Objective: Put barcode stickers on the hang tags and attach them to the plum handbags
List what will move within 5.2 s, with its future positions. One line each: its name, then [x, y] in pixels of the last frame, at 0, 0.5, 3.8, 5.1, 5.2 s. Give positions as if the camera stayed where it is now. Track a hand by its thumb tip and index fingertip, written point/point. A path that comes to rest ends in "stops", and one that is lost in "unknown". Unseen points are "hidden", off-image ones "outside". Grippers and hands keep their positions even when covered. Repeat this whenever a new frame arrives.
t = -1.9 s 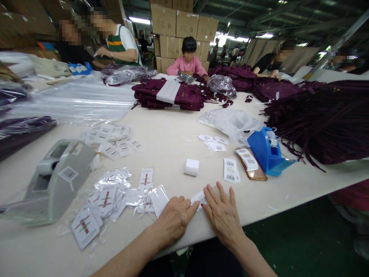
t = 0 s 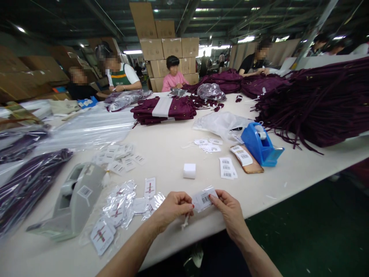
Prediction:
left hand: [196, 206]/[193, 207] [205, 205]/[199, 208] [167, 161]/[168, 160] [204, 184]/[206, 176] [205, 184]/[206, 176]
right hand: [209, 195]/[208, 195] [209, 197]/[210, 195] [231, 243]/[227, 239] [226, 168]/[228, 165] [229, 166]/[229, 168]

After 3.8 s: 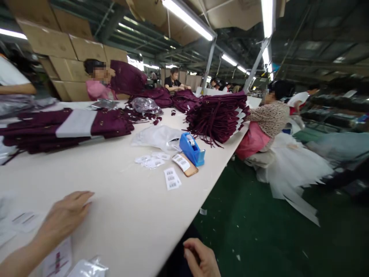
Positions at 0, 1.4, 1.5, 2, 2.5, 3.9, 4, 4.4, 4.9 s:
white hang tag in clear sleeve: [89, 269] [89, 269] [89, 269] [89, 269] [89, 269] [89, 269] [89, 269] [89, 269] outside
strip of barcode stickers: [171, 178] [171, 177] [173, 175] [157, 207] [134, 271] [118, 230] [114, 234] [110, 239] [110, 239]
single barcode sticker: hidden hidden hidden hidden [149, 249] [161, 263] [160, 262] [153, 264] hidden
left hand: [92, 200]/[96, 197] [151, 206]/[153, 196] [152, 206]/[153, 196] [159, 202]/[162, 211] [143, 263]/[149, 275] [128, 239]/[128, 229] [129, 241]/[131, 234] [146, 264]/outside outside/[109, 260]
right hand: [186, 253]/[182, 253] [171, 179]/[172, 175] [172, 176]/[173, 178] [173, 218]/[168, 207] [149, 262]/[138, 241] [161, 268]/[160, 232] [161, 268]/[160, 234] [162, 256]/[158, 241] unknown

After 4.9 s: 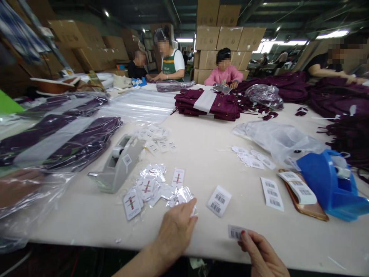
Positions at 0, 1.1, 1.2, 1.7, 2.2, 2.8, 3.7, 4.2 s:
white hang tag in clear sleeve: [184, 197] [217, 210] [218, 213] [215, 227] [223, 228] [222, 238] [223, 231] [223, 232]
single barcode sticker: hidden [238, 188] [237, 191] [240, 193] [243, 203] [252, 206] [252, 197] [251, 196]
left hand: [194, 219]/[199, 204] [209, 216]/[207, 205] [216, 225]/[211, 226] [208, 232]/[202, 237] [225, 236]/[221, 231] [224, 247]/[222, 244] [204, 240]/[196, 247] [203, 235]/[201, 214]

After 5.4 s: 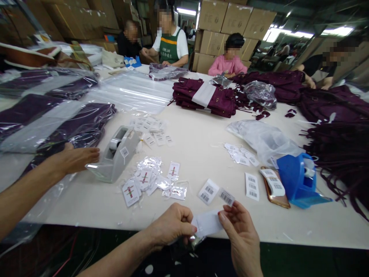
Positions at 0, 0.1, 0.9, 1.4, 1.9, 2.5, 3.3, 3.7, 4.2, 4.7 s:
single barcode sticker: [227, 198] [233, 204] [210, 225] [210, 224] [208, 222] [208, 221] [215, 223] [212, 223] [209, 230] hidden
left hand: [197, 232]/[192, 231] [197, 232]/[191, 230] [197, 234]/[195, 233] [198, 234]/[195, 233] [197, 232]/[194, 232] [198, 232]/[193, 231] [203, 236]/[197, 239] [203, 232]/[195, 235] [210, 234]/[201, 237] [213, 221]/[203, 222]
right hand: [223, 214]/[232, 202] [230, 217]/[235, 208] [215, 224]/[213, 227] [213, 223]/[212, 226] [212, 220]/[211, 224] [212, 220]/[210, 224] [208, 218]/[211, 220] [213, 217]/[211, 219] [213, 218]/[205, 214] [210, 220]/[206, 220]

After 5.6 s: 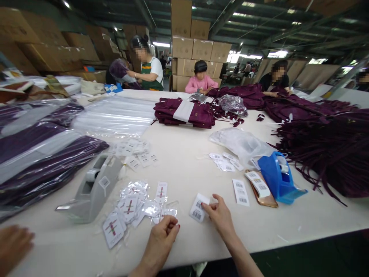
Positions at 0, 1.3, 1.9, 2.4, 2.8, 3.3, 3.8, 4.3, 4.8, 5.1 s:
white hang tag in clear sleeve: [162, 191] hidden hidden hidden [188, 199] [204, 222] [206, 223] [205, 230] [209, 225] [208, 227]
strip of barcode stickers: [199, 208] [210, 206] stops
left hand: [179, 226]/[178, 228] [165, 196]/[165, 187] [170, 195]/[168, 186] [160, 177]/[162, 177] [188, 192]/[190, 192] [206, 235]/[203, 243] [208, 234]/[204, 236] [202, 231]/[198, 238] [193, 239]/[191, 243] [192, 243]/[193, 233]
right hand: [206, 201]/[211, 195] [219, 207]/[221, 201] [219, 208]/[221, 202] [223, 208]/[224, 201] [210, 210]/[212, 199] [208, 208]/[207, 210] [203, 221]/[200, 223] [214, 216]/[212, 224] [218, 213]/[215, 219] [216, 214]/[214, 219]

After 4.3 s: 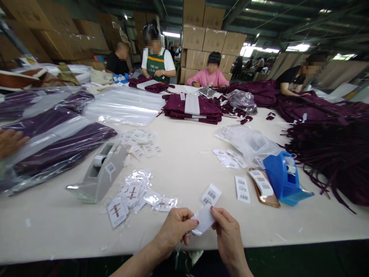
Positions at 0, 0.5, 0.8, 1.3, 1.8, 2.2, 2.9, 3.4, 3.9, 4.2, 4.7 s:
white hang tag in clear sleeve: [204, 219] [207, 216] [206, 217] [197, 212] [197, 211] stops
strip of barcode stickers: [211, 195] [211, 195] [211, 195] [211, 195] [214, 196] [204, 209] [205, 219] [203, 219] [204, 221] stops
left hand: [200, 220]/[195, 226] [190, 227]/[189, 230] [190, 230]/[191, 222] [189, 218]/[188, 220] [190, 218]/[190, 206] [210, 221]/[208, 221] [213, 229]/[208, 236] [209, 230]/[205, 235] [207, 233]/[203, 236] [205, 235]/[202, 237] [210, 231]/[209, 235]
right hand: [213, 208]/[211, 215] [217, 205]/[213, 211] [216, 206]/[213, 211] [219, 203]/[221, 203] [218, 197]/[225, 193] [216, 214]/[220, 199] [209, 226]/[204, 220] [208, 226]/[203, 220] [211, 225]/[204, 229] [211, 225]/[205, 231] [214, 232]/[211, 224]

